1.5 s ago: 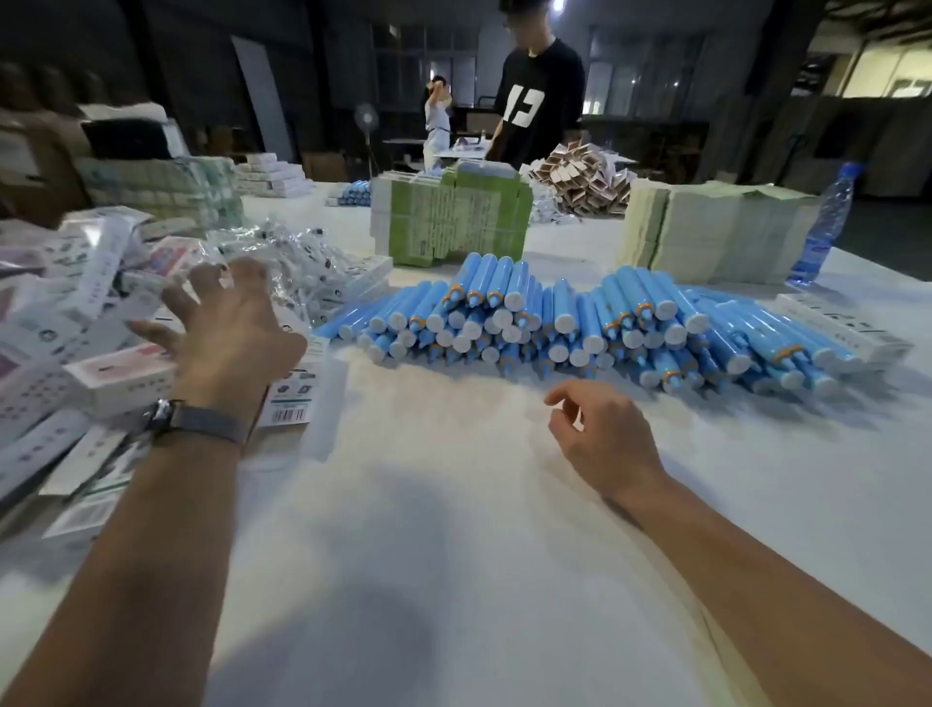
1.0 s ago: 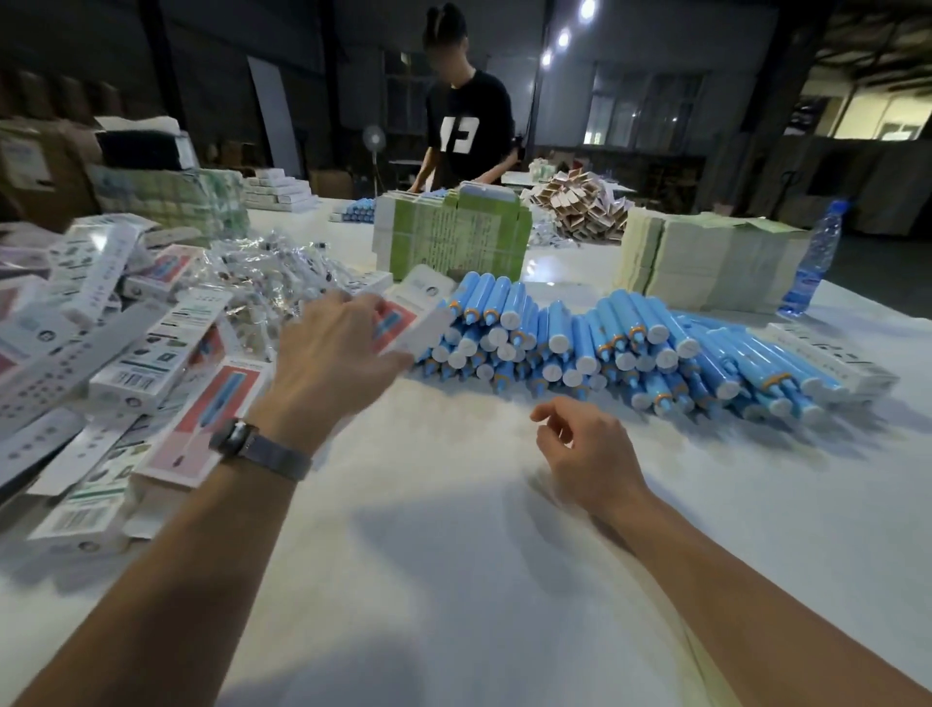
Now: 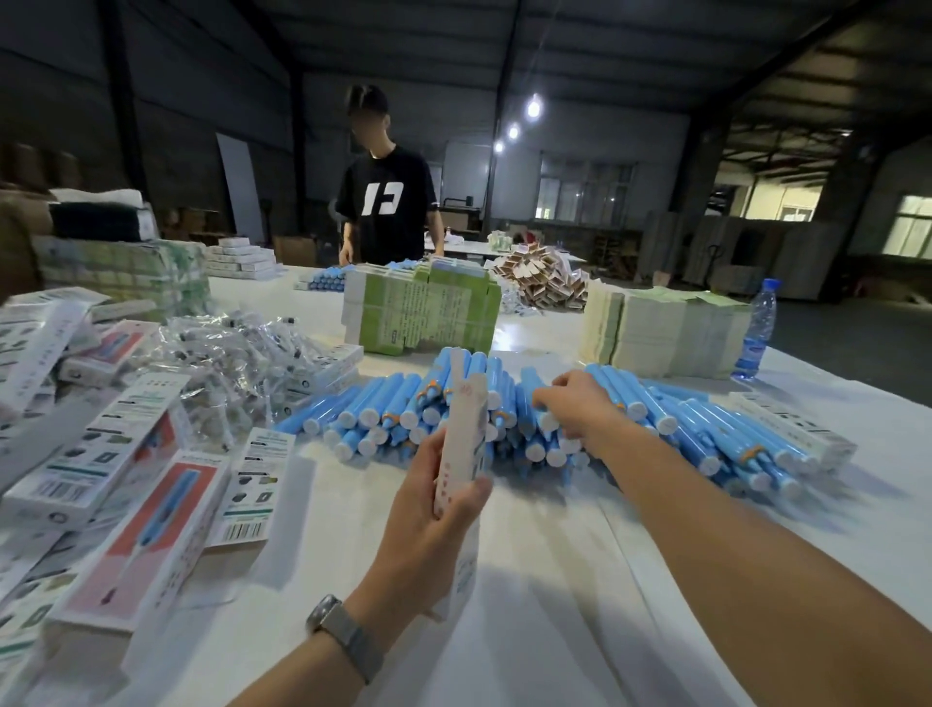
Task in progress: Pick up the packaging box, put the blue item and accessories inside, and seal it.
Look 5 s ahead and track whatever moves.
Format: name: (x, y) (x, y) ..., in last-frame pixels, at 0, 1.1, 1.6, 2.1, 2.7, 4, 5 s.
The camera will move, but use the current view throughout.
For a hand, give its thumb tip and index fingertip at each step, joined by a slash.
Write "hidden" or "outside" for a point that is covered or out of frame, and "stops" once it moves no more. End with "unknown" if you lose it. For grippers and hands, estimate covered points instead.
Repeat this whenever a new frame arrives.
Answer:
white and pink toothbrush box: (460, 488) (452, 451) (308, 349) (210, 359) (269, 377) (486, 460) (484, 537)
blue electric toothbrush handle: (540, 404) (480, 352) (312, 266) hidden hidden hidden hidden
left hand: (485, 484)/(476, 429) (474, 481)/(465, 423) (341, 385)/(319, 354) (236, 383)/(187, 335) (313, 398)/(285, 358) (489, 399)/(482, 382) (476, 421)/(483, 406)
right hand: (536, 401)/(549, 394) (467, 382)/(468, 315) (379, 359)/(369, 342) (228, 402)/(231, 395) (346, 351)/(365, 309) (492, 391)/(476, 357) (491, 417)/(490, 384)

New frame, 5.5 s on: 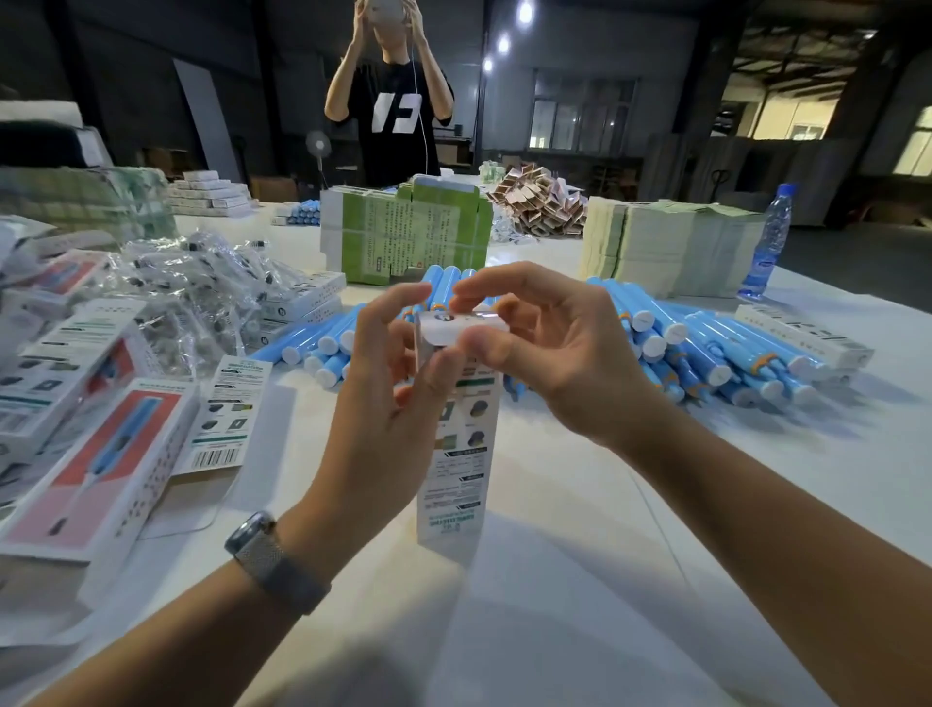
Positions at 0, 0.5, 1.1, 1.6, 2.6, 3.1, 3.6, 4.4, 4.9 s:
white and pink toothbrush box: (459, 430) (470, 425) (466, 423) (479, 421) (516, 401) (901, 422) outside hidden hidden
white and pink toothbrush box: (102, 469) (102, 469) (102, 469) (102, 469) (102, 469) hidden hidden (138, 462) (254, 371)
left hand: (454, 345)/(438, 292) (470, 352)/(455, 288) (501, 365)/(452, 259) (510, 313)/(487, 308) (478, 315)/(483, 287) (535, 524)/(560, 491) (536, 544)/(551, 523) (224, 410)/(235, 377) (307, 322)/(294, 231)
right hand: (464, 335)/(458, 309) (483, 302)/(500, 308) (471, 298)/(492, 313) (508, 312)/(506, 320) (471, 387)/(512, 273) (904, 437)/(909, 412) outside/(931, 412) (310, 337)/(302, 354) (343, 315)/(345, 297)

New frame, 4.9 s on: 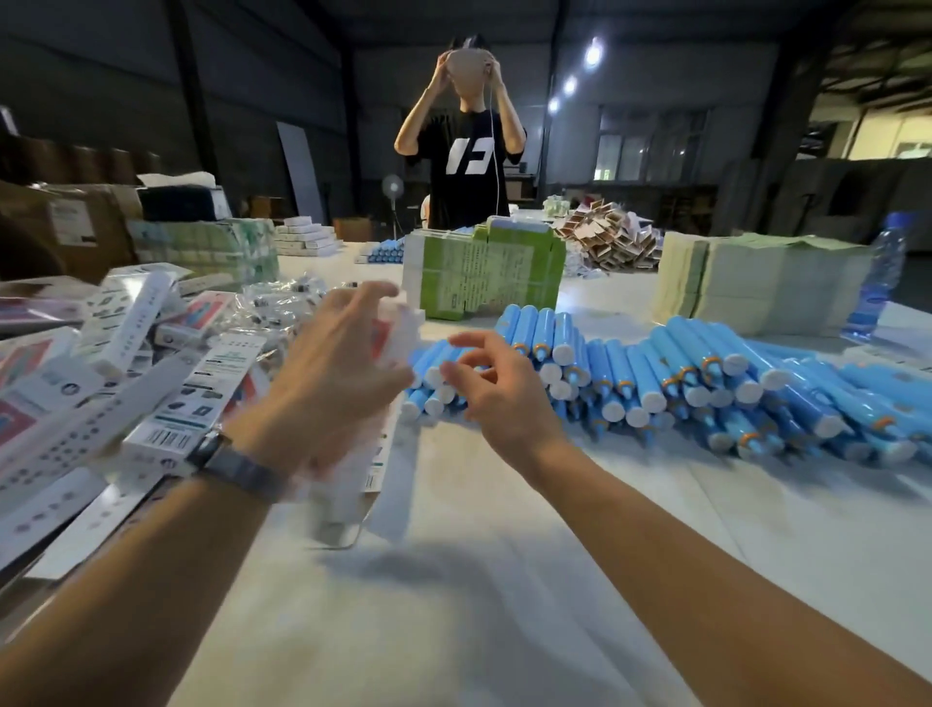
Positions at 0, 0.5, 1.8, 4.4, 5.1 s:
white and pink toothbrush box: (364, 408) (541, 422) (504, 401) (345, 398) (528, 432)
left hand: (404, 363)/(397, 282) (513, 407)/(536, 334) (554, 410)/(515, 371) (366, 353)/(372, 341) (567, 403)/(545, 331)
right hand: (438, 358)/(440, 341) (505, 369)/(488, 384) (589, 206)/(588, 211) (376, 300)/(373, 274) (612, 228)/(635, 189)

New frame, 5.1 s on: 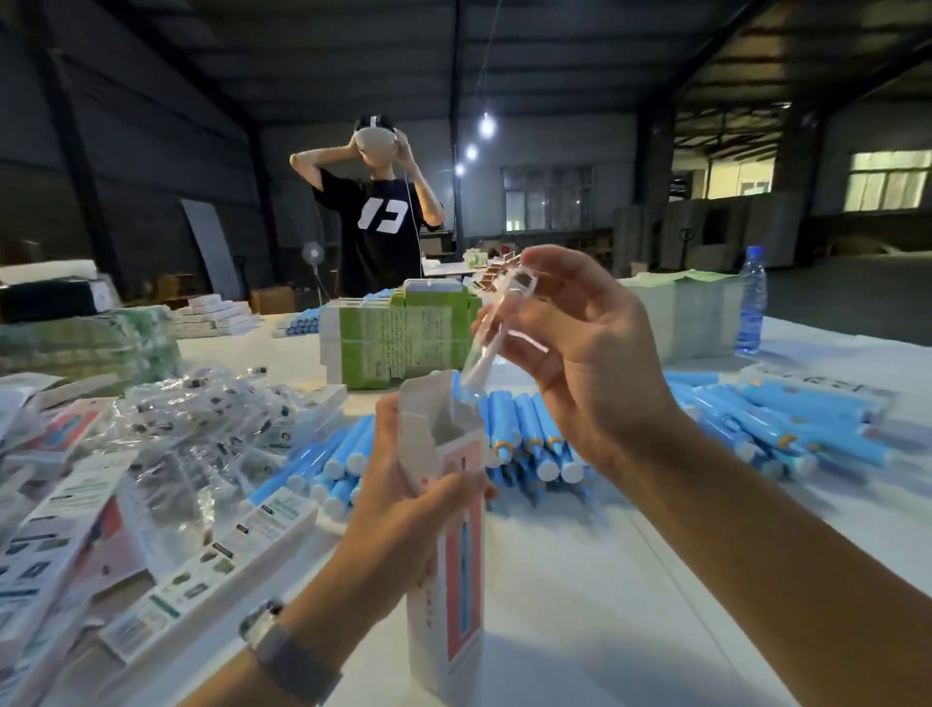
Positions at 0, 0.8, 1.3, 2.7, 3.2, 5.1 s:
white and pink toothbrush box: (444, 539) (423, 561) (451, 547) (528, 603) (531, 611) (737, 541)
brush head in clear wrapper: (492, 332) (436, 433) hidden hidden hidden hidden
left hand: (485, 494)/(456, 409) (453, 446)/(418, 403) (458, 433)/(402, 403) (494, 445)/(488, 428) (501, 454)/(492, 409) (497, 499)/(532, 474)
right hand: (499, 304)/(515, 265) (443, 441)/(424, 401) (462, 432)/(451, 397) (486, 436)/(482, 411) (499, 418)/(503, 419) (616, 448)/(603, 400)

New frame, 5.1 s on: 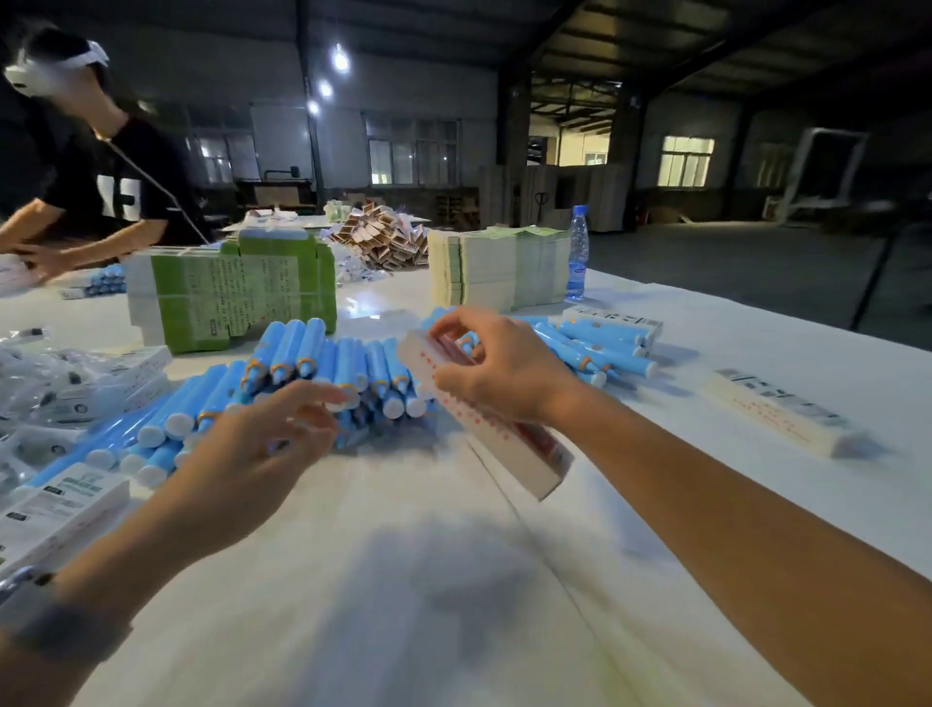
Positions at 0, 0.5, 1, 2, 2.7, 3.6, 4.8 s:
white and pink toothbrush box: (488, 415) (777, 419) (768, 416) hidden hidden hidden hidden
white and pink toothbrush box: (51, 518) hidden hidden (24, 467) (94, 421) outside outside
right hand: (434, 372)/(426, 332) (729, 397)/(731, 414) (457, 368)/(451, 370) (216, 387)/(193, 377) (238, 415)/(154, 371) outside (104, 440)/(111, 437)

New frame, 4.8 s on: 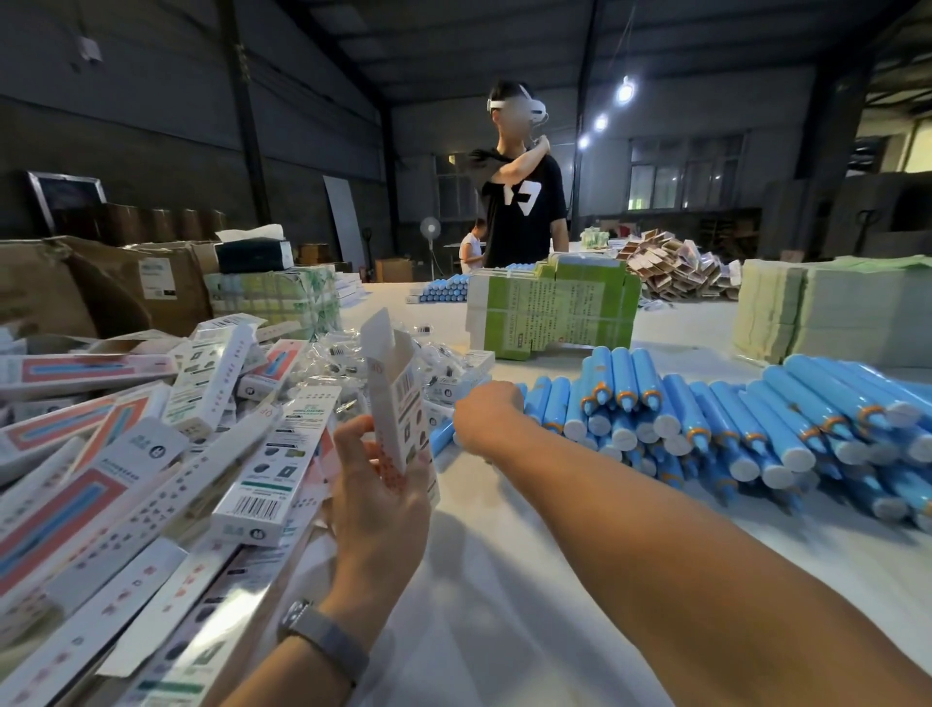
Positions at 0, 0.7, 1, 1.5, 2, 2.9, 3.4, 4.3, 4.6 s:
white and pink toothbrush box: (399, 408) (401, 410) (413, 413) (426, 418) (411, 421) (335, 406) (482, 432) (692, 467) (709, 455)
blue electric toothbrush handle: (449, 431) (469, 356) (483, 272) (471, 264) (405, 348) hidden hidden hidden hidden
left hand: (424, 448)/(383, 424) (424, 450)/(389, 428) (427, 455)/(396, 431) (437, 454)/(408, 427) (428, 451)/(400, 427) (364, 440)/(332, 429) (493, 460)/(466, 436) (718, 514)/(678, 443) (730, 365)/(696, 333)
right hand: (473, 425)/(473, 423) (457, 353)/(468, 374) (457, 281)/(459, 276) (441, 289)/(465, 253) (409, 341)/(411, 332) (398, 447)/(384, 429) (500, 314)/(500, 269) (719, 387)/(693, 394) (696, 395)/(672, 366)

